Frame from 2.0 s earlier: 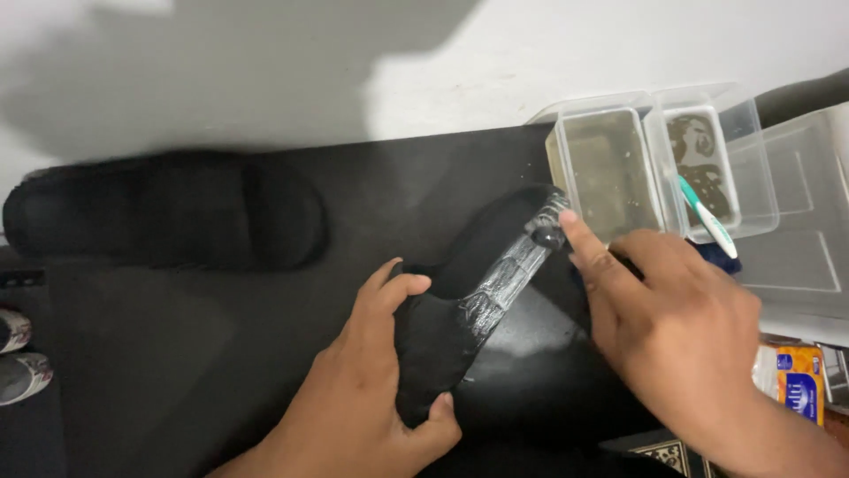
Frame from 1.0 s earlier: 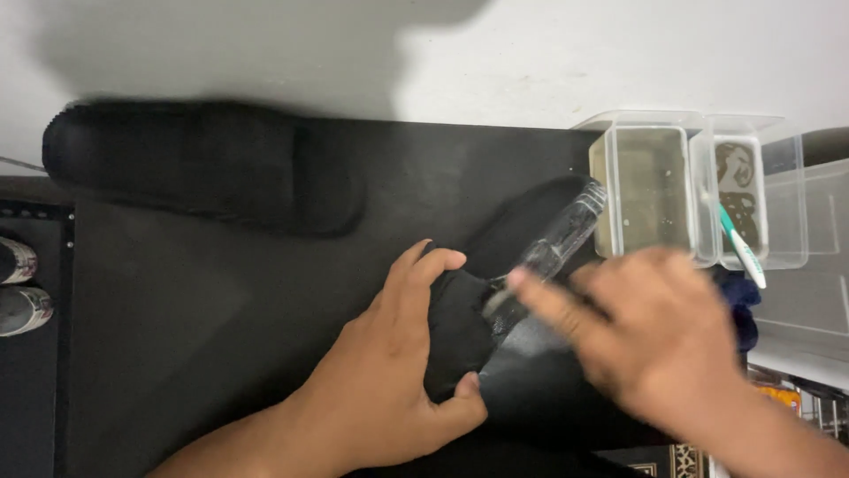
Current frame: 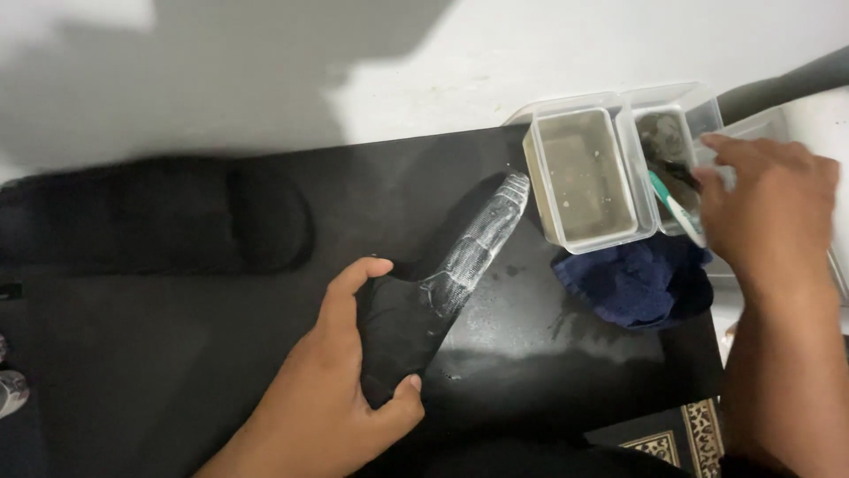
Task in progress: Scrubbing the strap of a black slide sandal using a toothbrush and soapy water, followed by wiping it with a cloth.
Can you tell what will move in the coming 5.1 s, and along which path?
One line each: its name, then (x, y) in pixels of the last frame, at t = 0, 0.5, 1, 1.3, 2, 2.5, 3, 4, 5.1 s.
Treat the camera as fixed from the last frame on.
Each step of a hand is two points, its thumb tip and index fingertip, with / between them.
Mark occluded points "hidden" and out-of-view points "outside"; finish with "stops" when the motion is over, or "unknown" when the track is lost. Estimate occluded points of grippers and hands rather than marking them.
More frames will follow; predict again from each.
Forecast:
black slide sandal: (431, 295) (417, 290) (406, 335) (408, 354) (404, 331) (389, 374) (395, 367) (396, 364) (391, 375)
dark blue cloth: (634, 281) (634, 281) (592, 318) (580, 295) (425, 394) (568, 333) (495, 348) (551, 366) (514, 421)
left hand: (415, 386)/(389, 270) (403, 378)/(370, 258) (378, 411)/(361, 261) (377, 428)/(380, 272) (372, 446)/(384, 287) (378, 437)/(386, 282) (397, 445)/(391, 289) (387, 438)/(399, 291) (371, 447)/(397, 299)
right hand: (710, 175)/(707, 142) (633, 306)/(665, 270) (588, 341)/(607, 301) (582, 322)/(580, 279) (385, 462)/(377, 409) (519, 360)/(516, 328) (443, 362)/(435, 330) (538, 322)/(527, 293) outside/(440, 414)

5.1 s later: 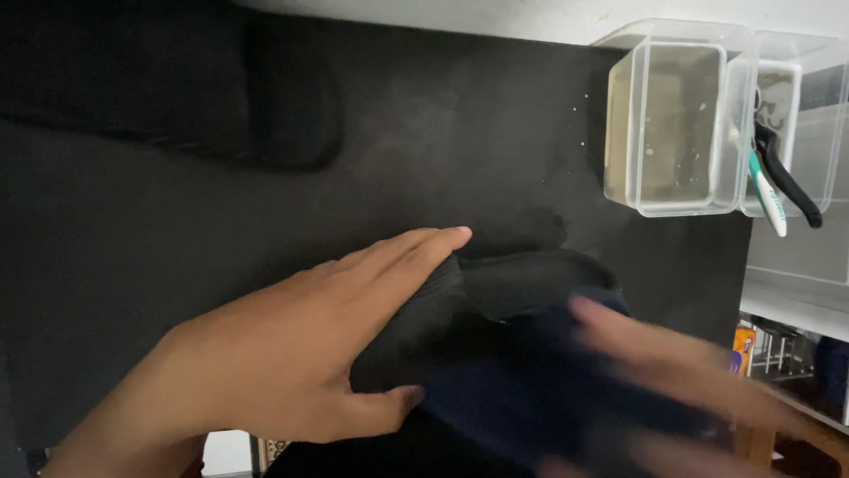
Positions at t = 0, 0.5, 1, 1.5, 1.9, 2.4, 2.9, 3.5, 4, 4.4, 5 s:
black slide sandal: (444, 325) (454, 322) (423, 336) (449, 315) (463, 309) (461, 303) (461, 305) (456, 302) (460, 303) (468, 281) (472, 273)
dark blue cloth: (557, 392) (587, 324) (522, 326) (643, 302) (721, 307) (644, 288) (704, 314) (696, 261) stops
white and green toothbrush: (761, 183) (761, 183) (761, 183) (761, 183) (761, 183) (761, 183) (761, 183) (761, 183) (761, 183) (761, 183) (816, 134)
left hand: (411, 402)/(462, 238) (424, 401)/(467, 237) (423, 402)/(466, 241) (416, 393)/(461, 231) (408, 387)/(452, 224) (421, 381)/(453, 218) (408, 383)/(449, 219) (398, 375)/(436, 211) (406, 377)/(444, 210) (426, 355)/(437, 195) (440, 346)/(442, 186)
right hand: (477, 461)/(507, 383) (579, 321)/(608, 278) (453, 359)/(485, 271) (626, 293)/(650, 263) (698, 310)/(813, 310) (627, 308)/(640, 270) (712, 332)/(727, 301) (628, 312)/(673, 247) (642, 285)/(689, 252) (774, 187)/(797, 151) (831, 161)/(835, 146)

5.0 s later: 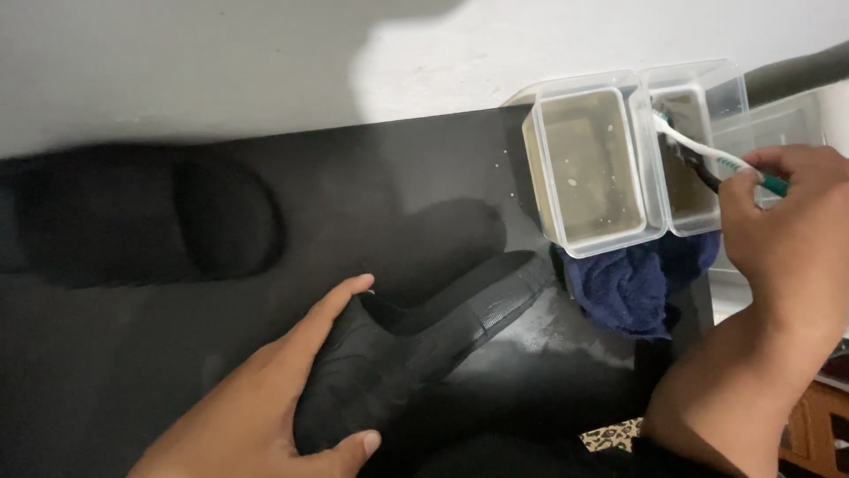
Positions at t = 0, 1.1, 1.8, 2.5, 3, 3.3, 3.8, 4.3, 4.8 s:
white and green toothbrush: (723, 157) (620, 164) (688, 195) (682, 196) (679, 197) (695, 185) (710, 173) (696, 179) (692, 184)
left hand: (379, 436)/(369, 277) (377, 437)/(366, 277) (373, 442)/(362, 282) (368, 440)/(351, 272) stops
right hand: (753, 174)/(754, 158) (648, 176)/(645, 152) (716, 215)/(708, 211) unknown

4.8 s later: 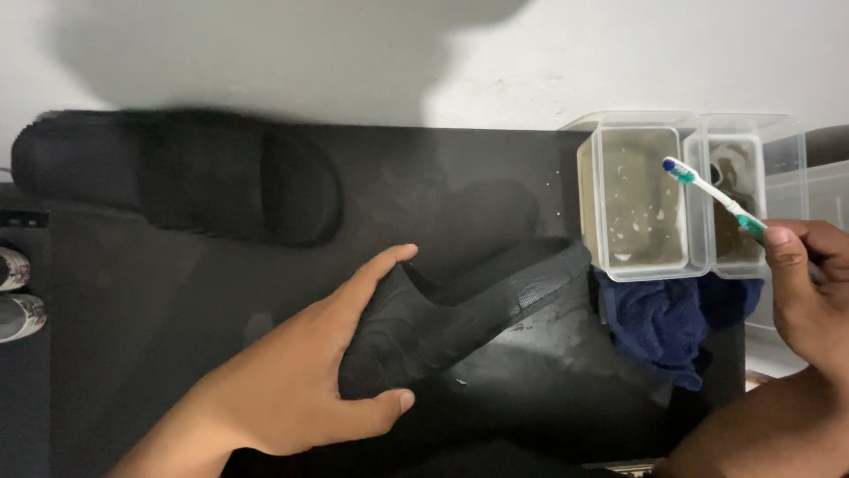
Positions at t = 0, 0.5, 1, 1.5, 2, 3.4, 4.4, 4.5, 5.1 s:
white and green toothbrush: (740, 215) (734, 213) (738, 209) (723, 215) (751, 212) (592, 323) (582, 317) (542, 320) (551, 330)
left hand: (407, 399)/(409, 245) (410, 397)/(413, 243) (409, 395)/(414, 241) (420, 372)/(412, 240) (410, 390)/(426, 266) (472, 382)/(460, 276) (466, 385)/(459, 279) stops
right hand: (779, 225)/(757, 229) (750, 227)/(760, 222) (766, 224)/(750, 231) (740, 230)/(747, 226) (768, 233)/(775, 221) (611, 332)/(613, 333) (589, 325)/(603, 333) (553, 328)/(570, 335) (569, 340)/(590, 360)

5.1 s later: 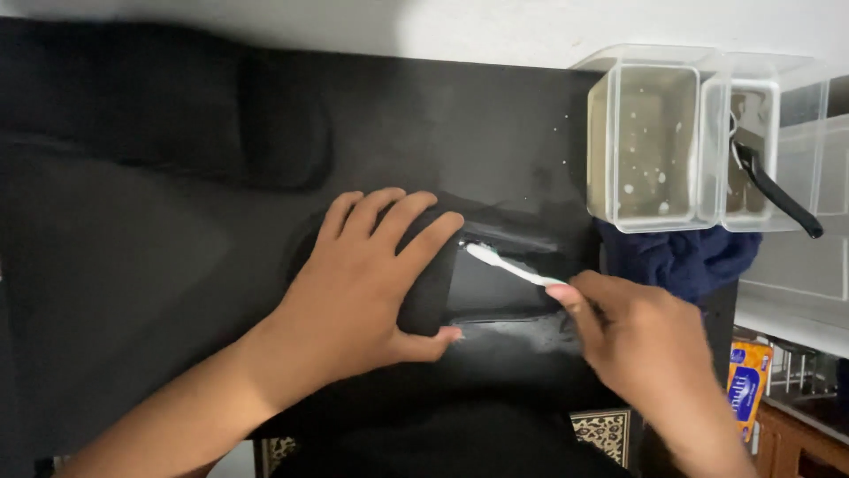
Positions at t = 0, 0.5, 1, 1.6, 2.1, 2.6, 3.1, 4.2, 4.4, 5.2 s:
white and green toothbrush: (547, 281) (581, 283) (520, 299) (546, 309) (541, 326) (601, 302) (568, 306) (585, 317) (600, 326) (601, 320)
right hand: (566, 292)/(585, 312) (585, 291)/(598, 314) (539, 302)/(575, 342) (552, 309)/(608, 354) (557, 330)/(586, 364) (611, 306)/(653, 349) (585, 319)/(613, 347) (617, 330)/(635, 353) (619, 333)/(644, 381) (616, 325)/(643, 362)

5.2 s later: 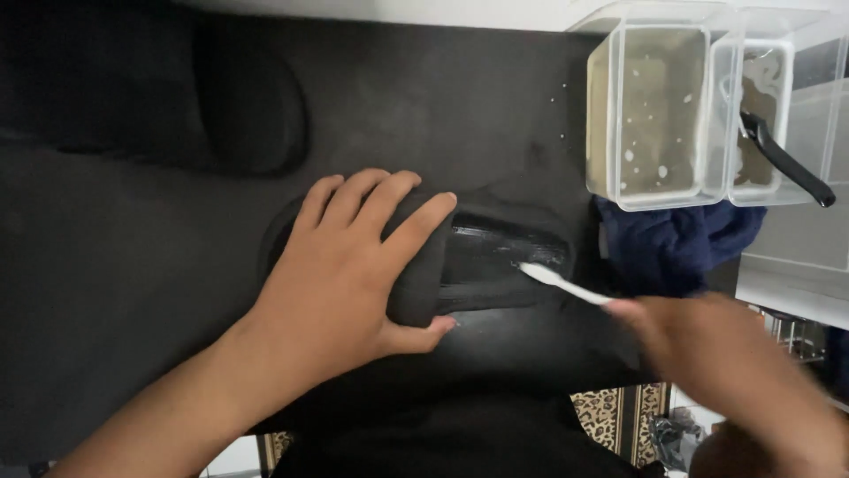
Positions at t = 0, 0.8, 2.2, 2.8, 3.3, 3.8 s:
white and green toothbrush: (601, 300) (519, 268) (583, 258) (613, 288) (568, 300) (587, 298)
right hand: (617, 306)/(644, 342) (530, 275)/(580, 301) (601, 262)/(650, 295) (628, 296)/(668, 338) (583, 307)/(606, 339) (598, 306)/(650, 354)

